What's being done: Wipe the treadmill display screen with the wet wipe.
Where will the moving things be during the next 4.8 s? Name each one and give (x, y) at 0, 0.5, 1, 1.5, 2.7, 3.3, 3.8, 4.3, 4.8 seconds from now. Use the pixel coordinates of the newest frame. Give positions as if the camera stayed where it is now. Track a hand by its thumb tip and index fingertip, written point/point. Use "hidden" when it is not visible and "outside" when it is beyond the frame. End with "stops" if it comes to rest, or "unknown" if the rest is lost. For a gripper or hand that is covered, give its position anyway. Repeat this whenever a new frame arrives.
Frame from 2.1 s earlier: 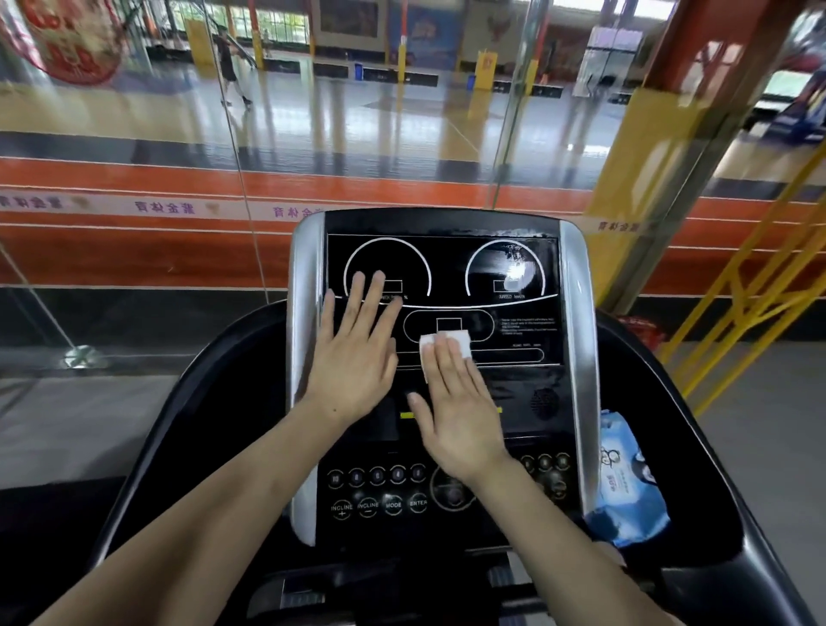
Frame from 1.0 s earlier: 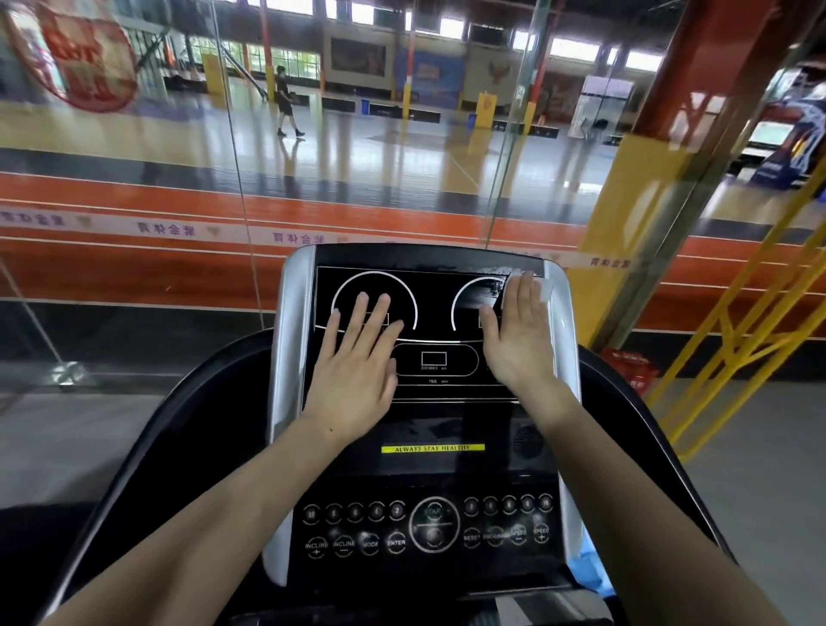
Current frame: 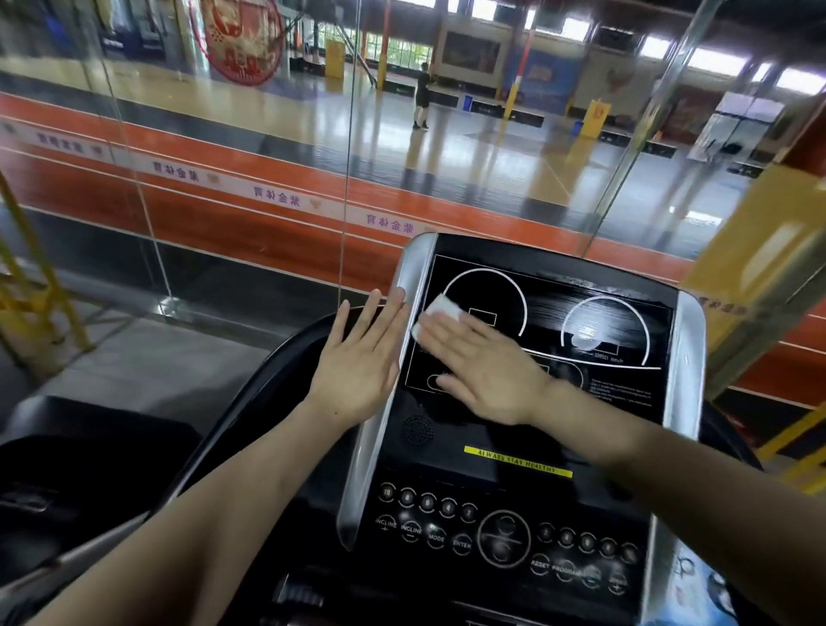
white wet wipe: (439, 316) (460, 286) (444, 368) (478, 323) (538, 297) (552, 335) (577, 319) (595, 306) (605, 328)
left hand: (391, 352)/(401, 303) (391, 353)/(400, 302) (395, 350)/(402, 301) (431, 329)/(436, 284) (438, 343)/(451, 303) (439, 343)/(451, 307) (440, 341)/(452, 309) (473, 337)/(483, 303) (546, 330)/(554, 291)
right hand: (441, 373)/(426, 325) (463, 338)/(451, 291) (456, 428)/(437, 376) (477, 380)/(467, 329) (521, 351)/(527, 296) (541, 386)/(543, 331) (561, 366)/(565, 314) (587, 346)/(585, 297) (597, 374)/(596, 323)

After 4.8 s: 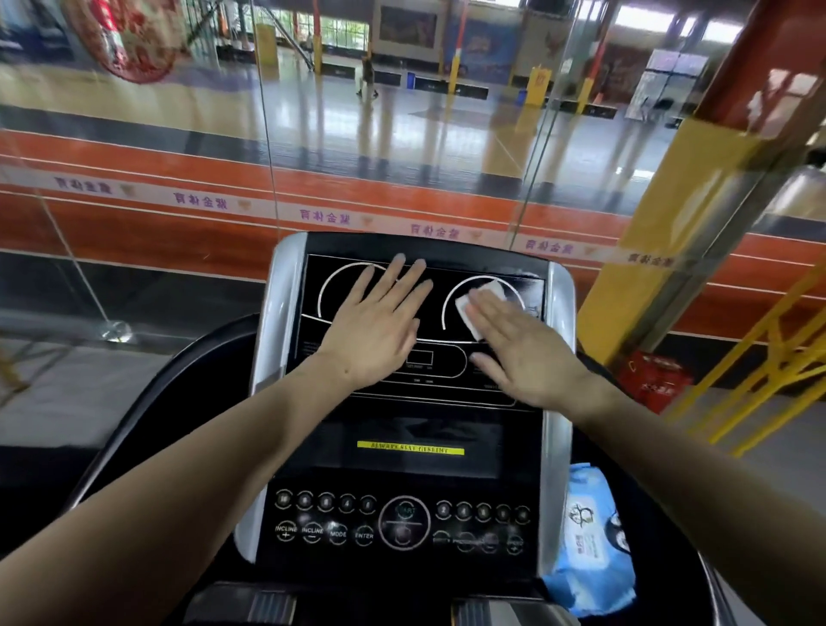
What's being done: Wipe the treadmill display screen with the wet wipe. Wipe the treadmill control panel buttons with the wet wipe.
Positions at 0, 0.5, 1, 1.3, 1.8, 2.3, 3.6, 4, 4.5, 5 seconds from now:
white wet wipe: (480, 307) (486, 361) (501, 387) (522, 301) (520, 309) (517, 373) (414, 428) (421, 491) (455, 539) (488, 538)
left hand: (415, 318)/(424, 277) (445, 304)/(445, 261) (450, 302)/(446, 261) (451, 301)/(447, 260) (450, 302)/(447, 259) (452, 300)/(448, 260) (316, 429)/(330, 417) (373, 470)/(381, 446) (437, 512)/(434, 488) (464, 531)/(456, 501)
right hand: (475, 352)/(474, 303) (491, 411)/(478, 358) (504, 450)/(495, 389) (515, 340)/(520, 291) (503, 345)/(519, 299) (512, 409)/(515, 363) (414, 443)/(404, 437) (432, 479)/(424, 471) (480, 530)/(473, 513) (512, 528)/(521, 501)

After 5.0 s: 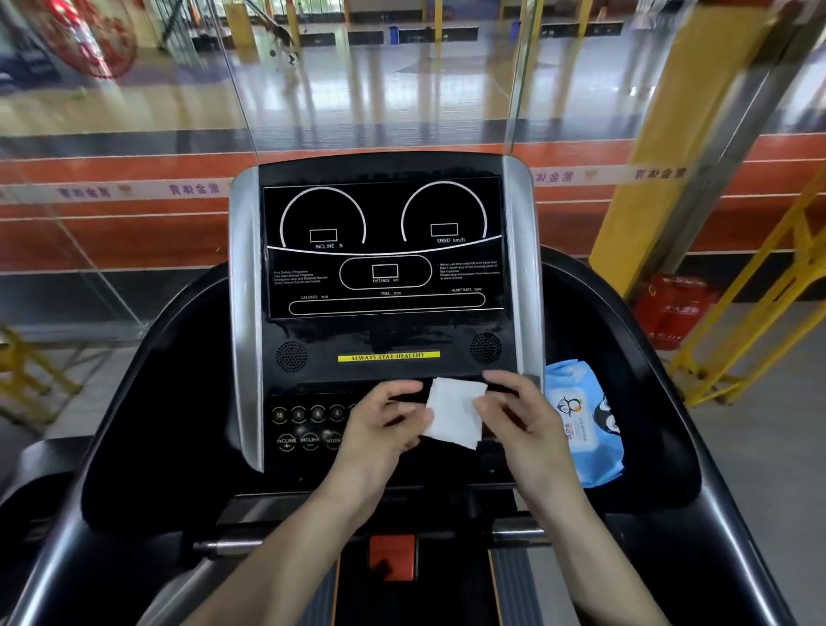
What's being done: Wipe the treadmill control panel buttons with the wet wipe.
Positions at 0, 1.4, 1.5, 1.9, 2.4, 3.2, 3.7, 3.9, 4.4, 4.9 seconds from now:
white wet wipe: (454, 413) (462, 410) (458, 408) (448, 407) (446, 400) (462, 424) (479, 445) (485, 451) (499, 419) (495, 409)
left hand: (432, 410)/(424, 388) (445, 388)/(421, 363) (456, 396)/(427, 363) (432, 396)/(414, 367) (421, 377)/(401, 342) (442, 405)/(436, 384) (458, 424)/(463, 425) (465, 424)/(469, 431) (485, 400)/(477, 400) (471, 399)/(468, 385)
right hand: (477, 402)/(482, 377) (467, 401)/(466, 408) (463, 403)/(459, 407) (472, 403)/(470, 410) (471, 399)/(472, 382) (468, 410)/(466, 395) (486, 425)/(485, 422) (492, 430)/(491, 426) (509, 407)/(516, 402) (481, 447)/(493, 401)

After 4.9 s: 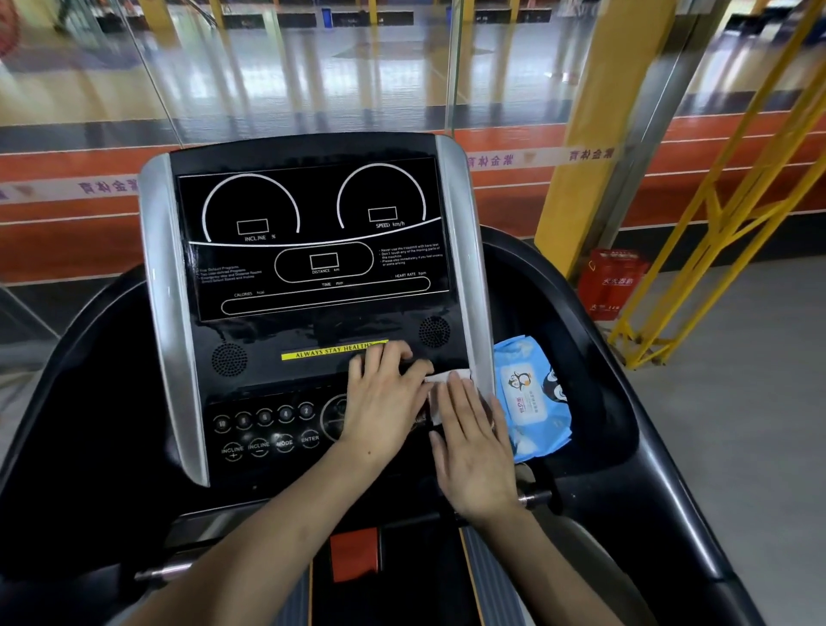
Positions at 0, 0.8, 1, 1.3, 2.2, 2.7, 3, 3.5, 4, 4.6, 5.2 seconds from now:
white wet wipe: (448, 392) (418, 396) (458, 395) (418, 401) (432, 398) (415, 414) (458, 412) (450, 414) (397, 405) (342, 407) (374, 417)
left hand: (423, 384)/(420, 371) (353, 425)/(356, 368) (353, 428)/(354, 369) (357, 430)/(354, 371) (350, 426)/(345, 368) (345, 426)/(342, 369) (345, 426)/(342, 369) (344, 425)/(343, 369) (319, 430)/(312, 374) (283, 436)/(278, 380) (259, 445)/(257, 386)
right hand: (438, 431)/(446, 384) (397, 430)/(416, 383) (434, 424)/(458, 381) (394, 439)/(410, 391) (404, 431)/(423, 385) (392, 450)/(406, 401) (438, 442)/(456, 397) (420, 443)/(440, 399) (374, 440)/(391, 392) (319, 442)/(333, 393) (351, 448)/(367, 400)

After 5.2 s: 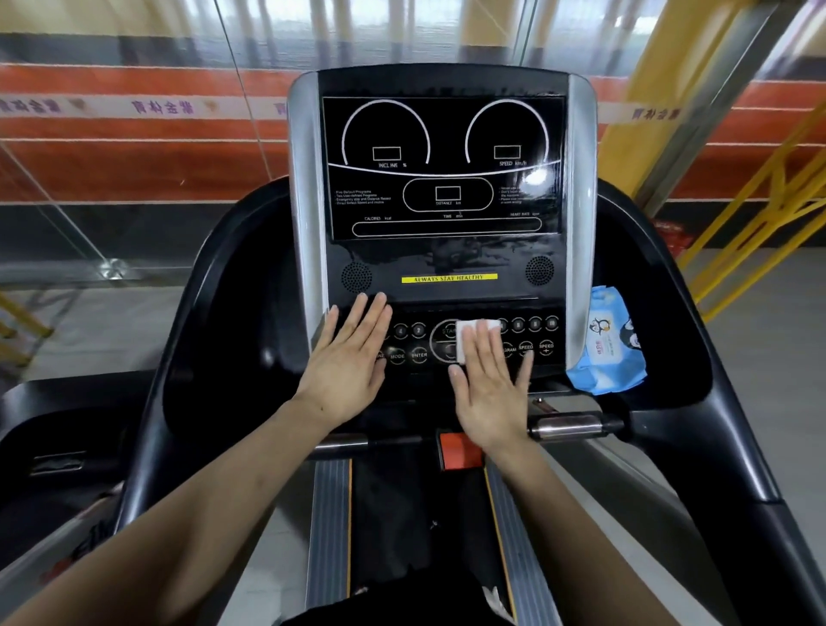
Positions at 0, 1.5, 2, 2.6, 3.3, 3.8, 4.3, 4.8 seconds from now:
white wet wipe: (479, 342) (501, 372) (472, 367) (384, 337) (425, 335) (411, 337) (417, 342) (412, 351)
left hand: (381, 355)/(382, 304) (379, 361)/(380, 308) (365, 361)/(366, 309) (323, 366)/(319, 316) (310, 363)/(297, 310) stops
right hand: (459, 366)/(472, 327) (474, 388)/(497, 353) (440, 388)/(462, 349) (361, 372)/(376, 326) (400, 361)/(422, 322) (392, 361)/(409, 323) (394, 367)/(411, 328) (385, 376)/(406, 336)

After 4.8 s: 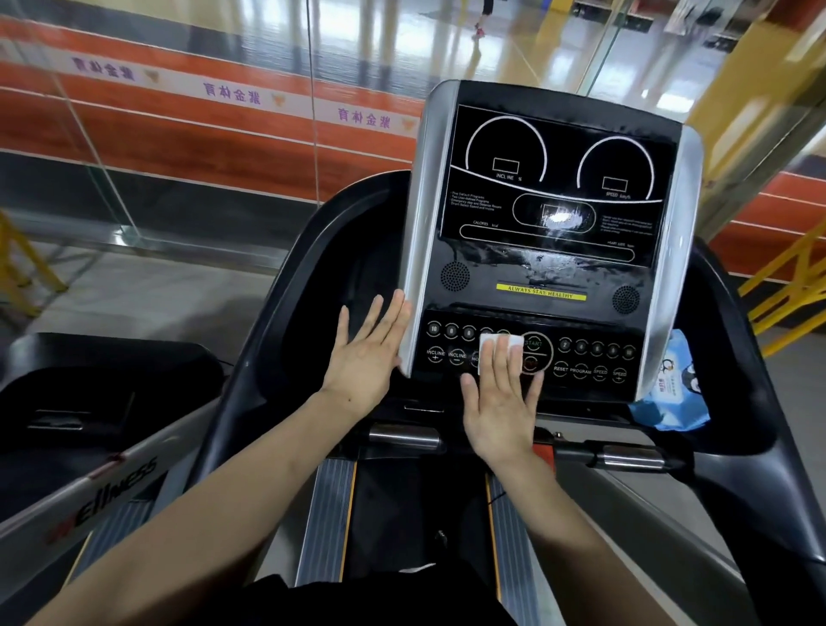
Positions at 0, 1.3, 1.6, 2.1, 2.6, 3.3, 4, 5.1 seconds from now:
white wet wipe: (501, 355) (466, 378) (437, 368) (431, 371) (435, 354) (463, 325) (468, 373) (511, 333)
left hand: (394, 351)/(402, 298) (392, 349)/(402, 298) (390, 350)/(401, 299) (393, 350)/(403, 298) (393, 354)/(401, 300) (380, 357)/(404, 296) (421, 356)/(423, 309) (462, 357)/(465, 312)
right hand: (473, 375)/(494, 340) (457, 415)/(458, 376) (426, 407)/(427, 365) (434, 415)/(419, 374) (443, 402)/(423, 359) (468, 364)/(455, 320) (485, 408)/(461, 371) (519, 368)/(505, 325)

